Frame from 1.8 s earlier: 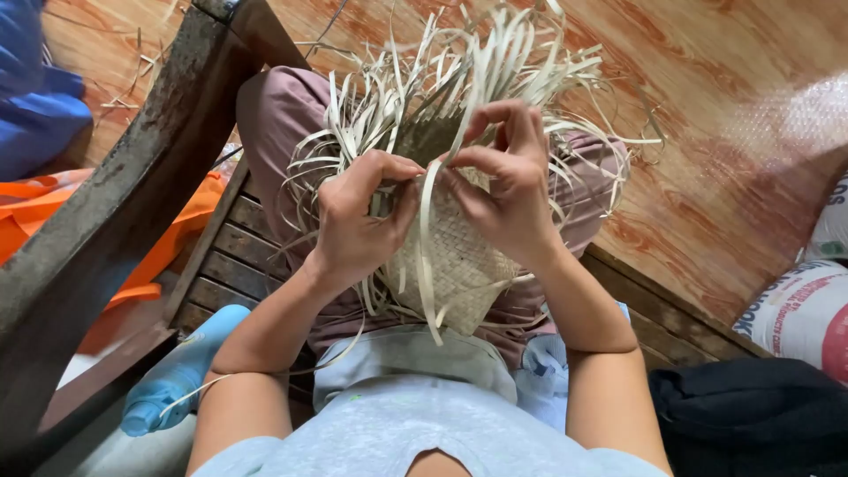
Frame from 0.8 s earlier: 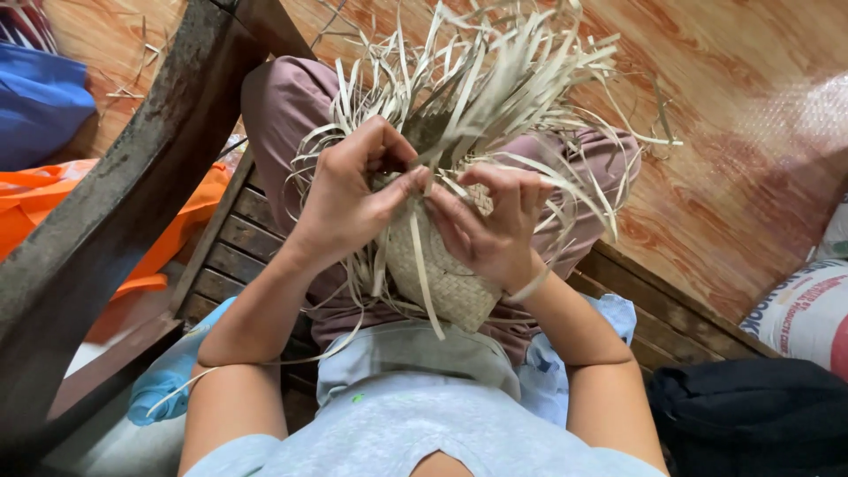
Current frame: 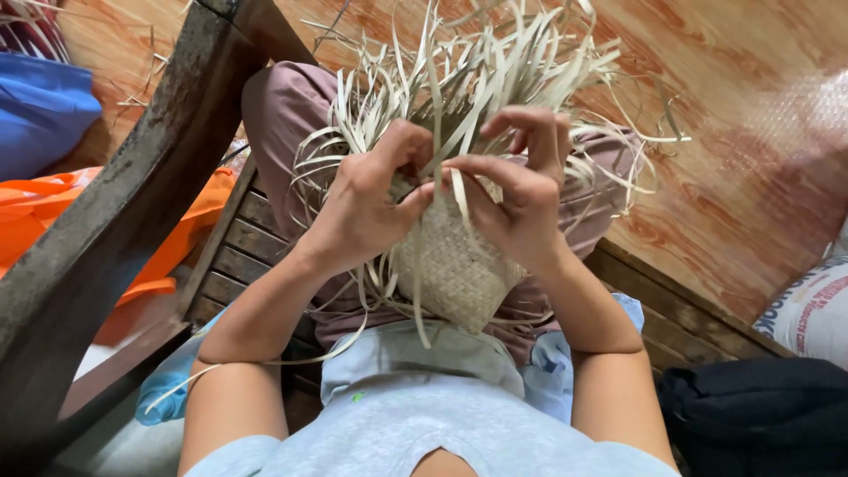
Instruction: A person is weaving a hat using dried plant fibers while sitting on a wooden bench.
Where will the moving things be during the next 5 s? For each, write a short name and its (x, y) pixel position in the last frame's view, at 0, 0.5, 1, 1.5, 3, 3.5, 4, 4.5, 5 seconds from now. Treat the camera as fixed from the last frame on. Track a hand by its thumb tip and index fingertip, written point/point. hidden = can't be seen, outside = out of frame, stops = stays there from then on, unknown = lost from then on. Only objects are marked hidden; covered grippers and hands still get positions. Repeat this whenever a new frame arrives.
left hand: (431, 191)/(427, 159) (437, 183)/(451, 163) (451, 168)/(456, 166) (444, 185)/(449, 184) (449, 191)/(452, 173) (460, 183)/(462, 175) (437, 173)/(433, 170) (428, 160)/(421, 167) (446, 171)/(431, 170)
right hand: (447, 163)/(449, 163) (496, 105)/(505, 99) (472, 174)/(499, 154) (439, 229)/(461, 200) (454, 174)/(465, 161) (463, 174)/(477, 171) (458, 165)/(457, 155) (441, 200)/(448, 192) (448, 214)/(445, 191)

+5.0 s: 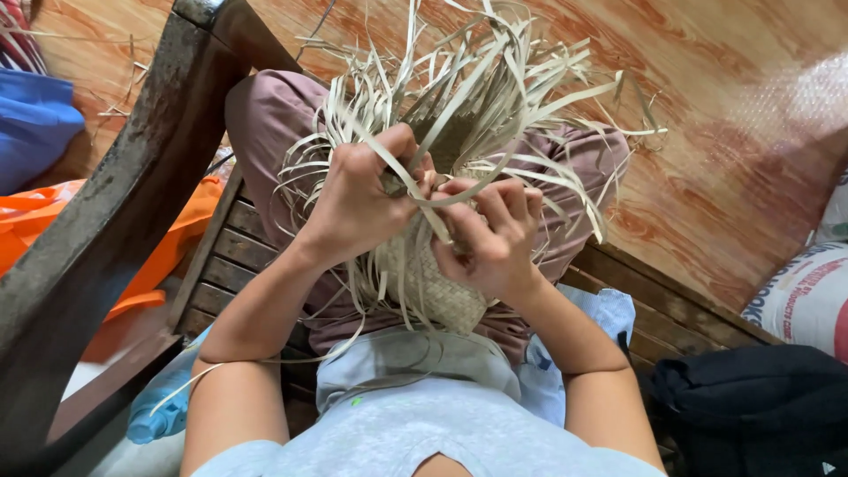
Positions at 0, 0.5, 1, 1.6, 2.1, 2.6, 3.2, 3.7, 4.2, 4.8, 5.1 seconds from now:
partly woven straw hat with loose fibers: (440, 196) (451, 199) (464, 194) (464, 195) (453, 182) (442, 185) (448, 190) (443, 191) stops
left hand: (433, 179)/(417, 180) (437, 184)/(429, 172) (449, 179)/(452, 183) (447, 182)/(458, 183) (448, 168)/(457, 156) (444, 172)/(459, 123) (446, 179)/(444, 166) (437, 174)/(432, 172) (429, 172)/(420, 170) (433, 176)/(421, 177) (444, 175)/(434, 176)
right hand: (437, 222)/(432, 199) (467, 176)/(461, 178) (472, 176)/(480, 153) (449, 242)/(474, 196) (402, 376)/(357, 351) (688, 122)/(842, 125) (464, 172)/(447, 160) (448, 158)/(442, 141) (432, 160)/(448, 150) (439, 212)/(433, 196) (464, 187)/(454, 184)

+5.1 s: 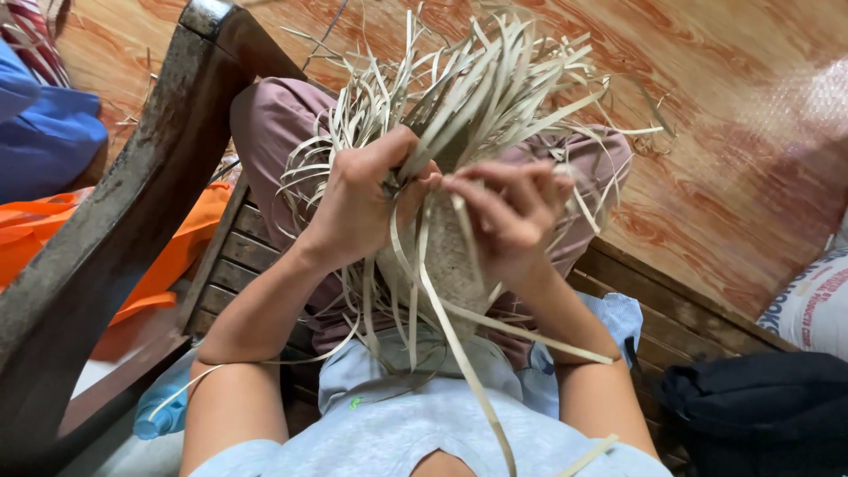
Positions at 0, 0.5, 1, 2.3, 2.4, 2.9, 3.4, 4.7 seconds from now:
left hand: (437, 175)/(426, 176) (445, 175)/(434, 181) (444, 174)/(438, 180) (429, 164)/(434, 174) (425, 160)/(430, 169) (430, 167)/(426, 152) (458, 183)/(452, 158) (450, 187)/(451, 188)
right hand: (455, 186)/(446, 184) (482, 137)/(487, 134) (449, 191)/(468, 195) (445, 155)/(455, 156) (443, 171)/(446, 172) (440, 195)/(438, 188) (470, 134)/(478, 149) (448, 250)/(456, 247)

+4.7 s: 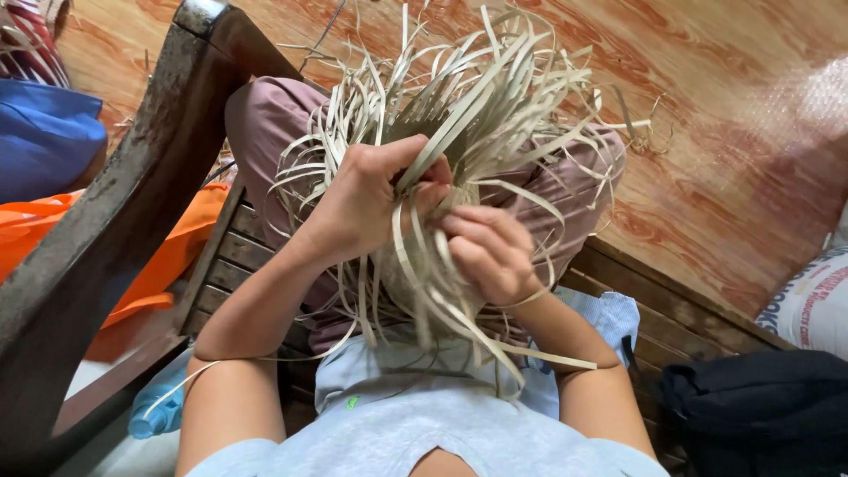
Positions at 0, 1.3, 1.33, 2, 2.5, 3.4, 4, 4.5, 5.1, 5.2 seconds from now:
partly woven straw hat with loose fibers: (437, 196) (423, 192) (423, 192) (435, 188) (446, 166) (430, 192) (425, 190) (432, 189) stops
left hand: (442, 187)/(442, 187) (217, 77)/(245, 86) (131, 55)/(175, 60) (299, 294)/(297, 239) (482, 123)/(462, 145) (419, 192)/(418, 201) (432, 183)/(434, 177) (424, 165)/(420, 174) (426, 163)/(409, 179) (425, 161)/(408, 176)
right hand: (440, 249)/(448, 246) (427, 192)/(434, 175) (429, 190)/(436, 173) (445, 174)/(456, 161) (426, 254)/(447, 180) (460, 192)/(459, 179) (447, 176)/(457, 171) (444, 164)/(443, 159) (437, 169)/(455, 173) (434, 189)/(445, 195)

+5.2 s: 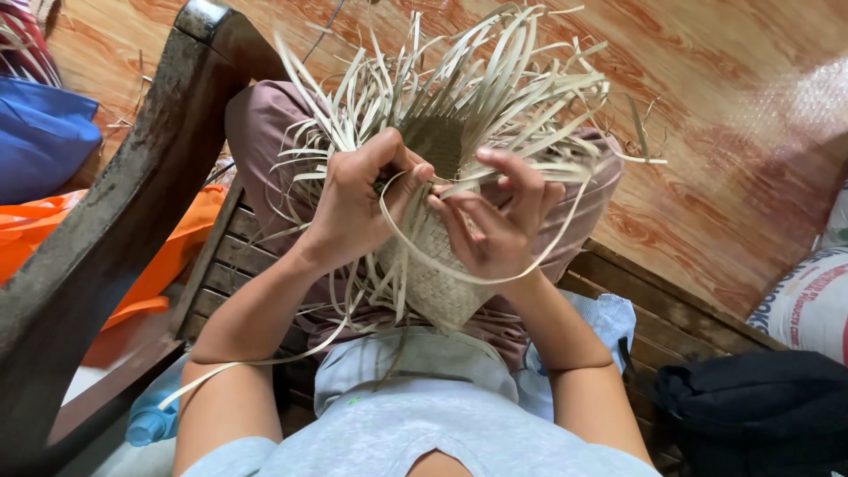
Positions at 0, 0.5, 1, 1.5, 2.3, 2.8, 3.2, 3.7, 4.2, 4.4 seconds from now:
partly woven straw hat with loose fibers: (437, 192) (435, 189) (438, 191) (446, 191) (446, 192) (447, 193) (447, 191) (436, 190) (416, 190) (415, 194)
left hand: (428, 164)/(411, 180) (429, 168)/(414, 159) (432, 172)/(420, 156) (454, 188)/(443, 183) (455, 189)/(471, 179) (454, 189)/(465, 185) (440, 176)/(443, 180) (411, 173)/(401, 183) (398, 174)/(387, 185) (401, 180)/(388, 189)
right hand: (437, 193)/(448, 198) (402, 266)/(398, 247) (446, 213)/(457, 190) (462, 166)/(472, 154) (466, 212)/(473, 216) (478, 205)/(494, 185) (462, 175)/(463, 161) (438, 162)/(432, 165) (414, 200)/(410, 202) (405, 213)/(399, 213)

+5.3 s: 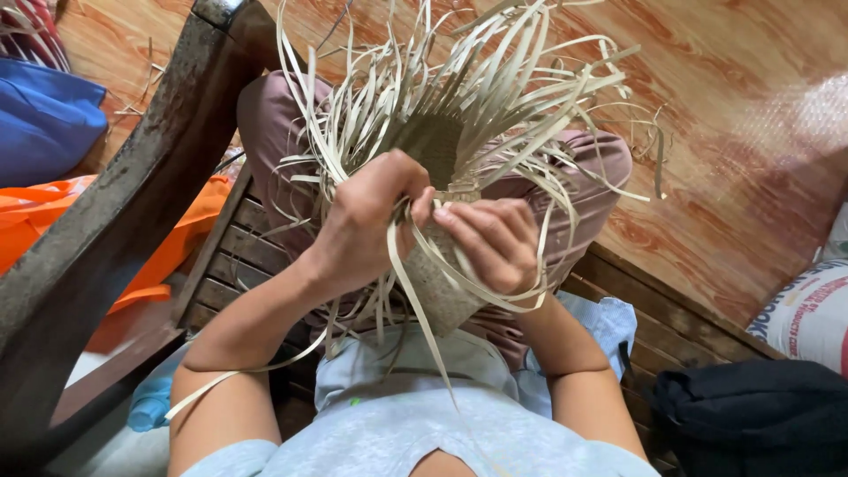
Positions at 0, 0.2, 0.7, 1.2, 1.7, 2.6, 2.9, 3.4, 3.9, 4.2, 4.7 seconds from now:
partly woven straw hat with loose fibers: (435, 196) (438, 197) (446, 189) (446, 194) (443, 190) (444, 190) (437, 189) (441, 195) (453, 194) (458, 190) (459, 190)
left hand: (426, 190)/(419, 199) (438, 198)/(435, 216) (431, 195)/(457, 179) (445, 186)/(454, 178) (441, 180)/(453, 179) (431, 188)/(429, 184) (431, 179)/(424, 180) (433, 187)/(430, 193) (454, 190)/(466, 191) (461, 180)/(471, 169) (453, 180)/(465, 187)
right hand: (445, 223)/(438, 216) (469, 191)/(462, 183) (475, 179)/(482, 170) (464, 193)/(474, 181) (457, 181)/(462, 175) (453, 175)/(455, 161) (441, 204)/(438, 204) (461, 221)/(459, 227) (485, 151)/(489, 160) (495, 141)/(497, 146) (480, 183)/(488, 190)

